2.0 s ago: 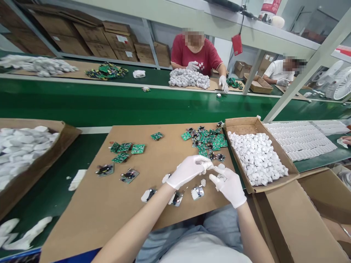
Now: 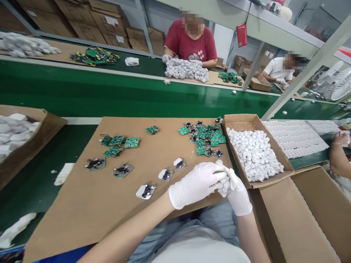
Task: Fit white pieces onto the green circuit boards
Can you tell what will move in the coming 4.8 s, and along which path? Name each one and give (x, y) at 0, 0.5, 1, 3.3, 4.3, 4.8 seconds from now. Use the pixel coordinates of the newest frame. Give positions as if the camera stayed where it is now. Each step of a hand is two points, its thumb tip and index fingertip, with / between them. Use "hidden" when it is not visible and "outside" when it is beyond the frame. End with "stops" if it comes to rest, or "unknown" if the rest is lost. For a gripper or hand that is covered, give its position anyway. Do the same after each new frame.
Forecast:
handful of white pieces: (224, 183) (225, 182) (229, 182) (233, 187) stops
left hand: (221, 180)/(225, 183) (214, 182)/(216, 189) (199, 162)/(200, 162) unknown

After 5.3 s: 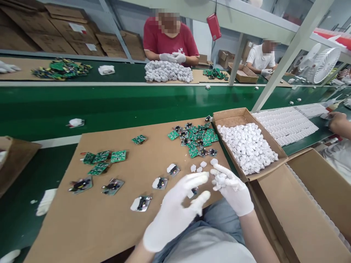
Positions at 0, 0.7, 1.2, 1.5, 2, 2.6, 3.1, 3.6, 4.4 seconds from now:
handful of white pieces: (220, 180) (219, 185) (221, 176) (220, 179) (222, 183) (218, 184) (217, 183) (230, 182) (220, 177)
small white piece: hidden hidden (194, 172) (187, 173) (183, 172) stops
small white piece: hidden hidden hidden hidden hidden hidden (209, 183) (186, 156) (183, 157)
left hand: (200, 189)/(201, 177) (211, 187)/(215, 191) (193, 172)/(195, 172) (185, 177)/(188, 178) (186, 177)/(187, 170) (211, 188)/(216, 179) (205, 186)/(210, 186) (186, 157)/(187, 159) (198, 184)/(198, 171)
right hand: (224, 180)/(217, 167) (218, 176)/(213, 172) (227, 172)/(223, 166) (226, 174)/(220, 168) (221, 186)/(217, 172) (212, 177)/(210, 183) (213, 178)/(213, 179) (227, 172)/(227, 169) (224, 181)/(220, 168)

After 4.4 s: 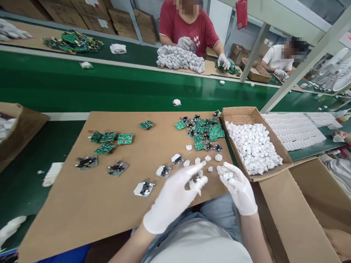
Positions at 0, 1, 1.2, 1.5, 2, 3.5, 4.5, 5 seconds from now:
green circuit board: (146, 125) (146, 125) (146, 125) (143, 125) hidden (192, 193) (193, 200) (191, 213)
handful of white pieces: (225, 173) (219, 183) hidden hidden hidden hidden hidden hidden
left hand: (203, 177)/(203, 164) (195, 153)/(196, 152) (197, 153)/(195, 150) (151, 125)/(148, 123) unknown
right hand: (229, 177)/(226, 165) (219, 183)/(214, 177) (213, 191)/(208, 180) (213, 197)/(210, 183) (212, 197)/(206, 183) (218, 186)/(210, 177) (198, 198)/(199, 205) (205, 233)/(195, 189)

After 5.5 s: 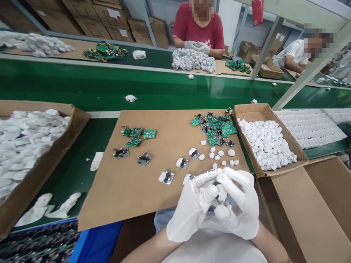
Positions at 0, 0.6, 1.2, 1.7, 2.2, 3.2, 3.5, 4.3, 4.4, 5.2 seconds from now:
green circuit board: (217, 194) (217, 198) (217, 198) (215, 203) (209, 209) (131, 188) stops
green circuit board: (145, 159) (145, 159) (145, 159) (145, 159) (145, 159) (144, 153) (166, 166) (187, 165) (188, 164) (191, 174)
left hand: (218, 184)/(225, 175) (220, 192)/(211, 209) (213, 200)/(213, 213) (214, 198)/(205, 213) (220, 197)/(215, 217) (154, 153)/(142, 143) (178, 164)/(174, 160) (185, 164)/(188, 159) (186, 164)/(188, 160) (182, 171)/(190, 164)

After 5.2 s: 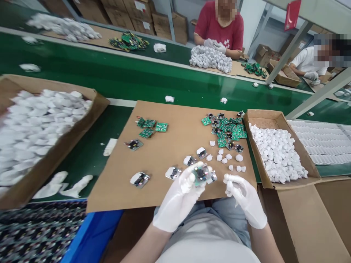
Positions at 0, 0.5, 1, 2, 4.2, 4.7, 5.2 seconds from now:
green circuit board: (202, 175) (209, 181) (216, 192) (220, 200) (220, 207) (223, 205) (223, 204)
left hand: (194, 172)/(201, 165) (210, 187)/(210, 164) (221, 197)/(215, 175) (222, 213)/(215, 180) (221, 207)/(221, 196) (223, 200)/(224, 194) (224, 206)/(221, 210)
right hand: (228, 186)/(225, 178) (227, 189)/(222, 174) (222, 195)/(224, 189) (227, 200)/(223, 190) (226, 233)/(224, 188) (216, 213)/(230, 191) (215, 229)/(218, 187)

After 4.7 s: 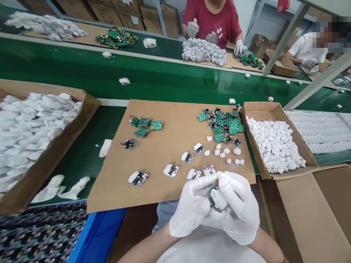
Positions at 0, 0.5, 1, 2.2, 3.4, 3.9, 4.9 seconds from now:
green circuit board: (217, 197) (217, 197) (224, 202) (163, 162) stops
green circuit board: (130, 145) (130, 145) (130, 145) (119, 138) (195, 167) (199, 179) (213, 182)
left hand: (218, 192)/(221, 187) (219, 199)/(218, 202) (230, 201)/(212, 210) (139, 142)/(134, 142) (192, 167)/(200, 154) (201, 165)/(210, 159) (207, 172)/(213, 164)
right hand: (212, 205)/(223, 183) (211, 221)/(212, 180) (202, 213)/(206, 194) (229, 161)/(226, 154) (222, 190)/(222, 172) (231, 180)/(225, 175) (220, 180)/(215, 175)

